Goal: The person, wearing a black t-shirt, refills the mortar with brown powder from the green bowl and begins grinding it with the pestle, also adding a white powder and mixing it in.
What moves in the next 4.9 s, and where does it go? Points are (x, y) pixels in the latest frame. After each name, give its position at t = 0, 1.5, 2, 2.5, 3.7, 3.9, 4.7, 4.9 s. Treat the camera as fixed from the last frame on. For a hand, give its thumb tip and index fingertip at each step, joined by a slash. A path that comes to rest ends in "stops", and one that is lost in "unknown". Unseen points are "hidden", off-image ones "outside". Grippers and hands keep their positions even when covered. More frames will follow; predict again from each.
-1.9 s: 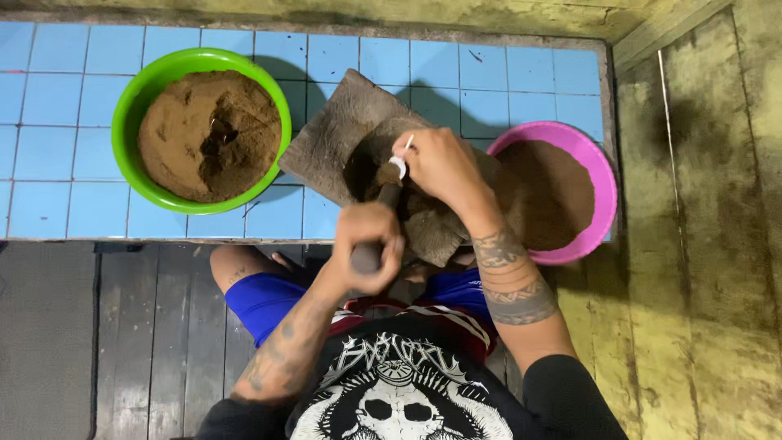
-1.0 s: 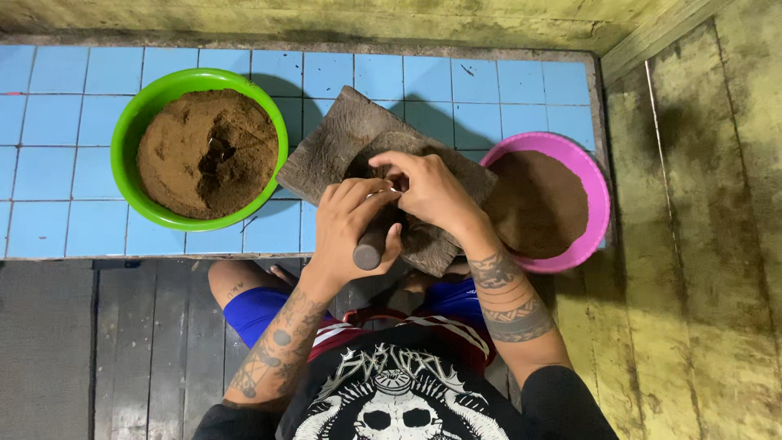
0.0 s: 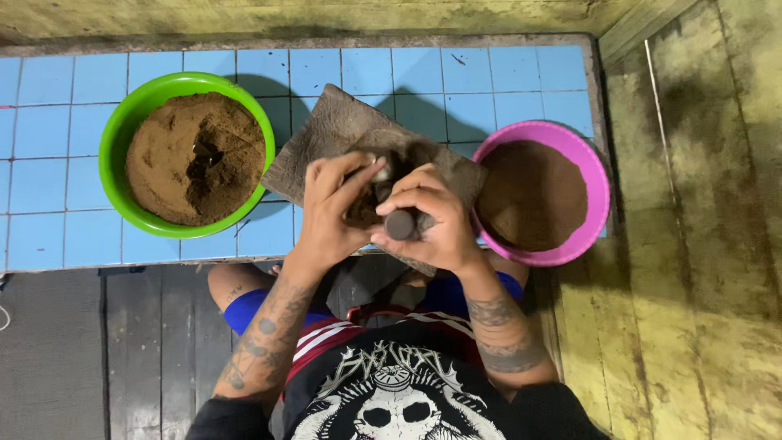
dark brown pestle: (393, 208) (411, 225) (410, 229) (415, 223) (418, 220) (413, 258) (403, 234) (417, 255)
small white plastic spoon: (379, 166) (361, 166) (359, 177) hidden hidden (368, 191) (391, 159) hidden
left hand: (403, 237)/(381, 163) (350, 173)/(347, 181) (349, 185)/(354, 184) (361, 168)/(372, 170) (351, 177)/(353, 174) (358, 182)/(359, 185) (375, 163)/(380, 172) (379, 177)/(385, 183)
right hand: (373, 237)/(381, 211) (407, 226)/(420, 256) (401, 222)/(413, 248) (410, 215)/(421, 241) (435, 206)/(438, 229) (432, 275)/(439, 292) (388, 235)/(404, 252) (405, 246)/(416, 270)

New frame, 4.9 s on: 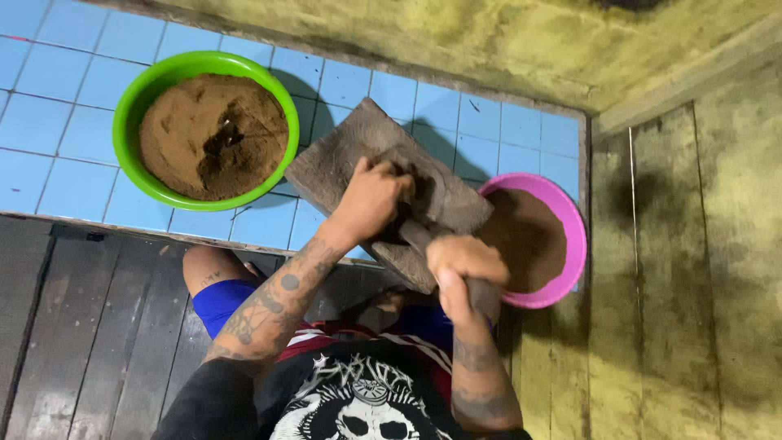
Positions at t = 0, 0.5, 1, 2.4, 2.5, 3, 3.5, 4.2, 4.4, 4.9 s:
dark brown pestle: (442, 260) (428, 241) (419, 251) (433, 269) (431, 257) (430, 262) (439, 261) (429, 242) (439, 239) (425, 250)
small white plastic spoon: hidden hidden hidden (395, 200) (395, 181) (390, 189) (395, 198) (391, 185) hidden hidden
left hand: (400, 188)/(404, 195) (367, 202)/(370, 201) (389, 190)/(396, 190) (391, 187)/(391, 192) (388, 181)/(394, 182) (383, 189)/(387, 186) (394, 185)/(396, 190) (387, 184)/(388, 184) (367, 196)/(373, 195) (406, 181)/(405, 185)
right hand: (435, 250)/(437, 275) (406, 236)/(416, 258) (395, 244)/(408, 264) (431, 284)/(436, 308) (416, 259)/(422, 284) (427, 258)/(427, 280) (441, 260)/(444, 281) (415, 228)/(418, 250) (422, 220)/(431, 250) (402, 244)/(416, 271)

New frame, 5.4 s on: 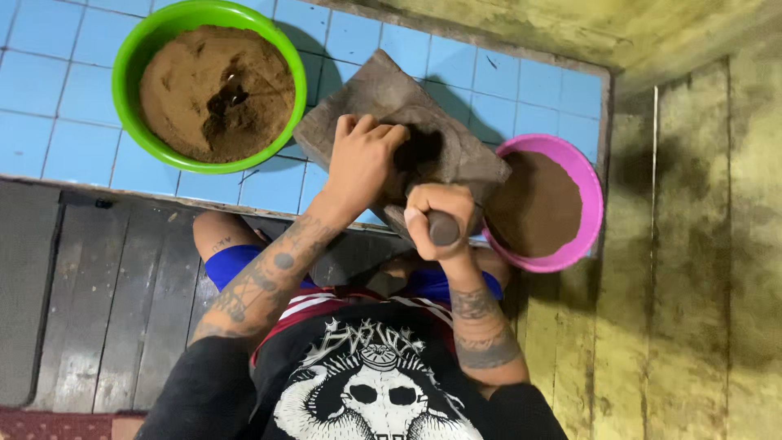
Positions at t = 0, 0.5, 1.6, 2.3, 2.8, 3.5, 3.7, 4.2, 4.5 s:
dark brown pestle: (428, 211) (442, 216) (443, 203) (446, 216) (431, 204) (458, 210) (436, 198) (456, 206) (466, 193)
right hand: (407, 212)/(424, 233) (429, 209)/(438, 233) (422, 193)/(434, 218) (433, 211)/(441, 241) (422, 214)/(430, 235) (465, 225)/(474, 236) (431, 206)/(438, 223) (456, 218)/(462, 241) (474, 188)/(479, 207)

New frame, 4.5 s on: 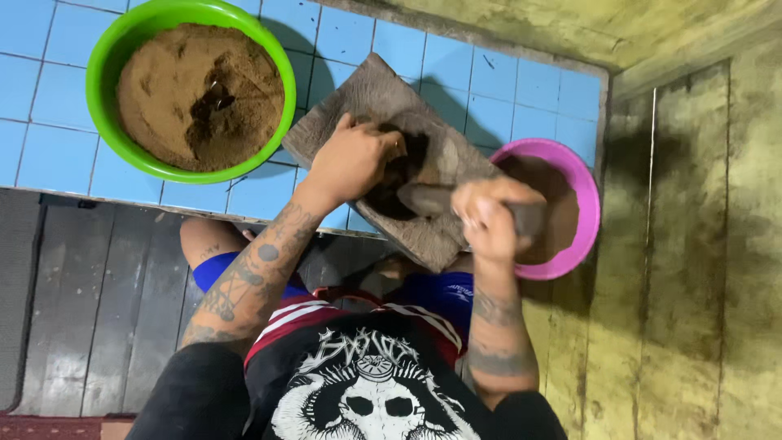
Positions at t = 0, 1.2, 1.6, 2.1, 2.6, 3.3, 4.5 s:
dark brown pestle: (467, 207) (448, 234) (410, 214) (446, 202) (404, 212) (403, 223) (446, 231)
right hand: (475, 202)/(480, 221) (442, 259)/(456, 278) (386, 215)/(404, 239) (435, 195)/(447, 223) (382, 207)/(395, 223) (370, 231)/(390, 250) (444, 234)/(448, 249)

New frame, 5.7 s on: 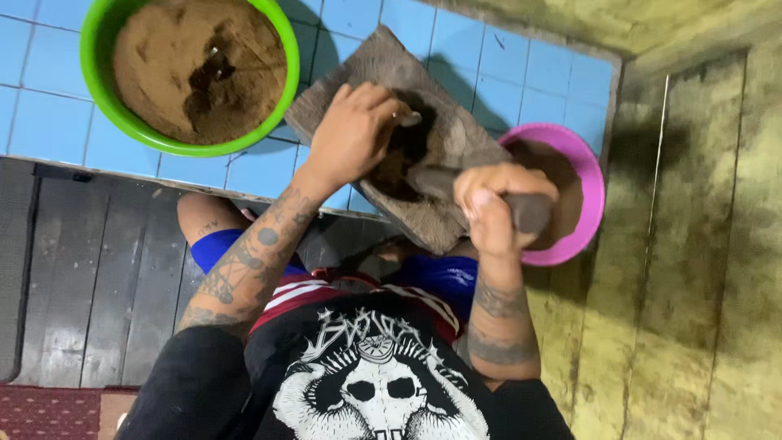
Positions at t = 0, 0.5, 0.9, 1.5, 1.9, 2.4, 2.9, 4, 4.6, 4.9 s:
dark brown pestle: (472, 194) (468, 206) (459, 211) (434, 217) (420, 195) (424, 204) (410, 212) (430, 200) (428, 192) (438, 214)
small white plastic spoon: (406, 117) (402, 139) (399, 136) (395, 135) (395, 114) (402, 132) (388, 135) (400, 131) (398, 108) (402, 114)
left hand: (398, 126)/(397, 128) (398, 133)/(395, 135) (390, 131)/(400, 129) (385, 125)/(392, 131) (392, 114)/(388, 123) (394, 126)/(388, 129) (378, 146)/(380, 133) (392, 136)/(397, 129) (388, 113)/(391, 113) (389, 118)/(382, 124)
right hand: (469, 191)/(476, 213) (489, 220)/(487, 237) (476, 215)/(470, 240) (435, 219)/(438, 238) (410, 199)/(419, 224) (407, 201)/(421, 225) (383, 206)/(402, 227) (423, 205)/(434, 229) (430, 197)/(435, 216) (439, 227)/(443, 247)

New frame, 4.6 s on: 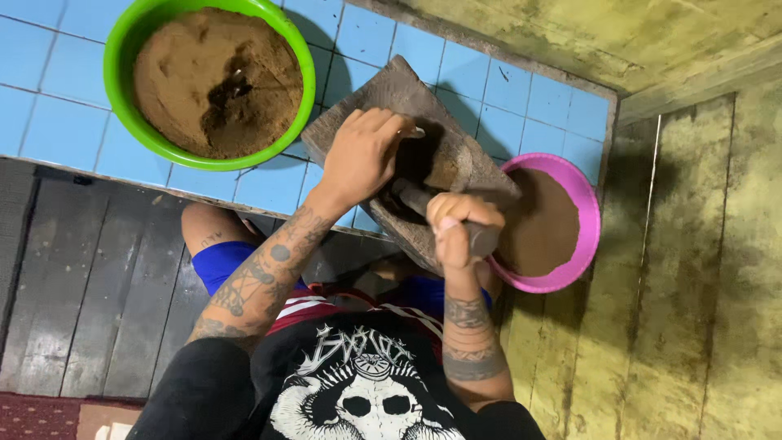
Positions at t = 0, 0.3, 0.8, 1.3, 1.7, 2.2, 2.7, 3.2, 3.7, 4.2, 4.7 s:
dark brown pestle: (440, 214) (451, 237) (450, 240) (440, 242) (436, 236) (450, 220) (447, 229) (445, 229) (453, 237) (467, 264) (462, 271)
small white plastic spoon: (413, 132) (416, 137) (422, 145) (427, 153) (437, 174) (421, 173) (405, 171) (403, 172) (401, 182) hidden hidden
left hand: (403, 135)/(406, 136) (403, 140)/(396, 145) (401, 138)/(396, 144) (413, 152)/(414, 162) (434, 162)/(432, 170) (405, 151)/(408, 160) (405, 164)/(404, 172) (400, 158)/(397, 169) (392, 177)/(396, 176) (423, 168)/(418, 174) (437, 151)/(431, 158)
right hand: (441, 218)/(445, 237) (453, 250)/(454, 268) (444, 253)/(450, 276) (427, 258)/(435, 278) (418, 235)/(428, 256) (450, 224)/(453, 244) (435, 228)/(442, 245) (429, 227)/(436, 243) (443, 242)/(448, 264) (450, 281)/(456, 297) (447, 293)/(456, 308)

